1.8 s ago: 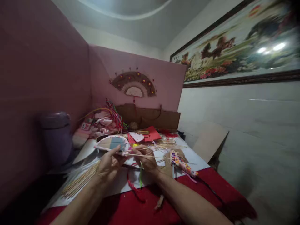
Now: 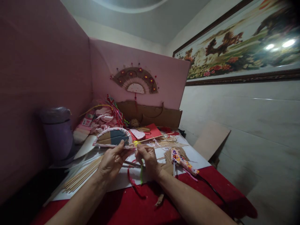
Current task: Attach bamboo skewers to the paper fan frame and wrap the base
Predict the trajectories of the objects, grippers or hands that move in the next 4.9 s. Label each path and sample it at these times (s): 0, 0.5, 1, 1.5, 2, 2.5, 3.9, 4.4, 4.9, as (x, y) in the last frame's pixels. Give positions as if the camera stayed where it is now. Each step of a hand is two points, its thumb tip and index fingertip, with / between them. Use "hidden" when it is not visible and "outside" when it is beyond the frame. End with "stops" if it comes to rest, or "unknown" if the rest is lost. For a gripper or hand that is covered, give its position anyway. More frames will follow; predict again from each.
floral-patterned hot glue gun: (184, 162) (184, 162) (184, 162) (184, 162) (184, 162) (184, 162) (184, 162) (180, 158) (179, 157)
left hand: (125, 143)/(127, 142) (124, 143)/(127, 142) (124, 143)/(126, 141) (124, 142)/(125, 141) (124, 143)/(126, 142) (124, 142)/(126, 141) (127, 141)/(124, 141) stops
right hand: (138, 144)/(137, 158) (136, 147)/(134, 158) (137, 147)/(136, 154) (137, 147)/(136, 155) (140, 145)/(137, 154) (139, 145)/(137, 155) (141, 150)/(140, 165) (183, 161)/(181, 157) (183, 163)/(180, 156)

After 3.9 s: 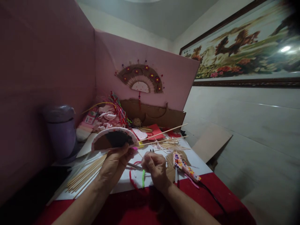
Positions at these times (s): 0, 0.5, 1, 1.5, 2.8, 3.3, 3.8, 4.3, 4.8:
floral-patterned hot glue gun: (185, 167) (183, 164) (182, 162) hidden (158, 155) (158, 155) (160, 154) (189, 160) (186, 165)
left hand: (131, 145)/(128, 144) (126, 144)/(126, 142) (126, 144)/(126, 143) (131, 145)/(129, 144) (136, 148)/(137, 150) (136, 148)/(137, 150) (134, 146)/(135, 149) (131, 144)/(132, 148) (131, 142)/(131, 147)
right hand: (146, 156)/(144, 171) (185, 167)/(183, 162) (186, 169)/(183, 162) unknown

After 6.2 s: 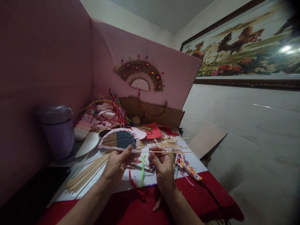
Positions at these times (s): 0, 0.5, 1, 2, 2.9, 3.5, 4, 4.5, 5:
semicircular cardboard fan frame with pink trim and skewers: (118, 140) (112, 138) (111, 138) stops
green pipe cleaner: (143, 171) (143, 171) (156, 175) (153, 174) stops
short bamboo stick: hidden (140, 154) (144, 153) (148, 154) (153, 143) hidden hidden hidden (153, 152)
left hand: (133, 146)/(134, 151) (129, 142)/(128, 145) (127, 142)/(127, 145) (123, 141)/(124, 144) stops
right hand: (151, 153)/(151, 150) (147, 154)/(143, 153) (151, 154)/(148, 155) (154, 147)/(157, 149) (156, 145)/(154, 146) (158, 145)/(155, 145) (156, 158)/(154, 157) (159, 148)/(156, 148) (153, 148)/(154, 151)

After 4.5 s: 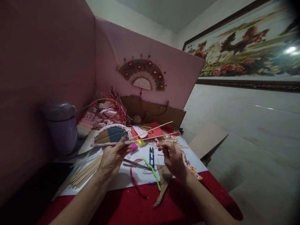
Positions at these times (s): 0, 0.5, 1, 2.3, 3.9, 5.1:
semicircular cardboard fan frame with pink trim and skewers: (111, 136) (111, 135) (116, 136) (116, 136) (114, 137) (116, 139)
short bamboo stick: hidden (154, 151) hidden hidden hidden (156, 145)
left hand: (125, 140)/(127, 142) (126, 140)/(127, 142) (132, 141)/(132, 145) (132, 141)/(131, 146) (125, 141)/(127, 142) (133, 143)/(136, 145)
right hand: (160, 147)/(158, 146) (155, 146)/(155, 150) (154, 145)/(155, 144) (153, 147)/(152, 147) unknown

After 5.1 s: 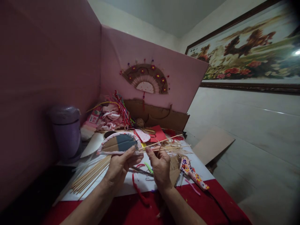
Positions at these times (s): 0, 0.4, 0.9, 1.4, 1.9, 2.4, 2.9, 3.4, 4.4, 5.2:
left hand: (136, 147)/(139, 150) (134, 148)/(136, 149) (134, 148)/(137, 151) (139, 153)/(138, 153) (140, 152)/(138, 152) (138, 151)/(137, 151) (141, 155)/(140, 155) (140, 153)/(140, 154) (136, 149)/(134, 151) (139, 152)/(138, 152)
right hand: (148, 148)/(149, 154) (147, 149)/(147, 156) (147, 150)/(148, 157) (147, 150)/(147, 157) (147, 152)/(146, 157) (159, 147)/(160, 148) (153, 153)/(157, 146) (154, 150)/(155, 148) (146, 157)/(148, 153) (147, 154)/(147, 155)

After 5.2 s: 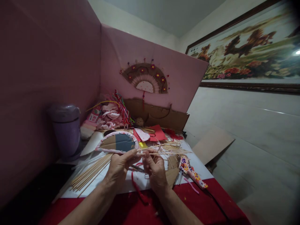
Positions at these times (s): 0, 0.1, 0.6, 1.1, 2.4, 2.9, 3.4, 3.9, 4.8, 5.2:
right hand: (146, 152)/(146, 153) (146, 152)/(147, 154) (147, 152)/(147, 154) (146, 152)/(147, 154) (152, 153)/(153, 149) (152, 153)/(153, 150) (151, 153)/(154, 151) (150, 154)/(152, 151) (145, 152)/(147, 155) (144, 152)/(147, 155)

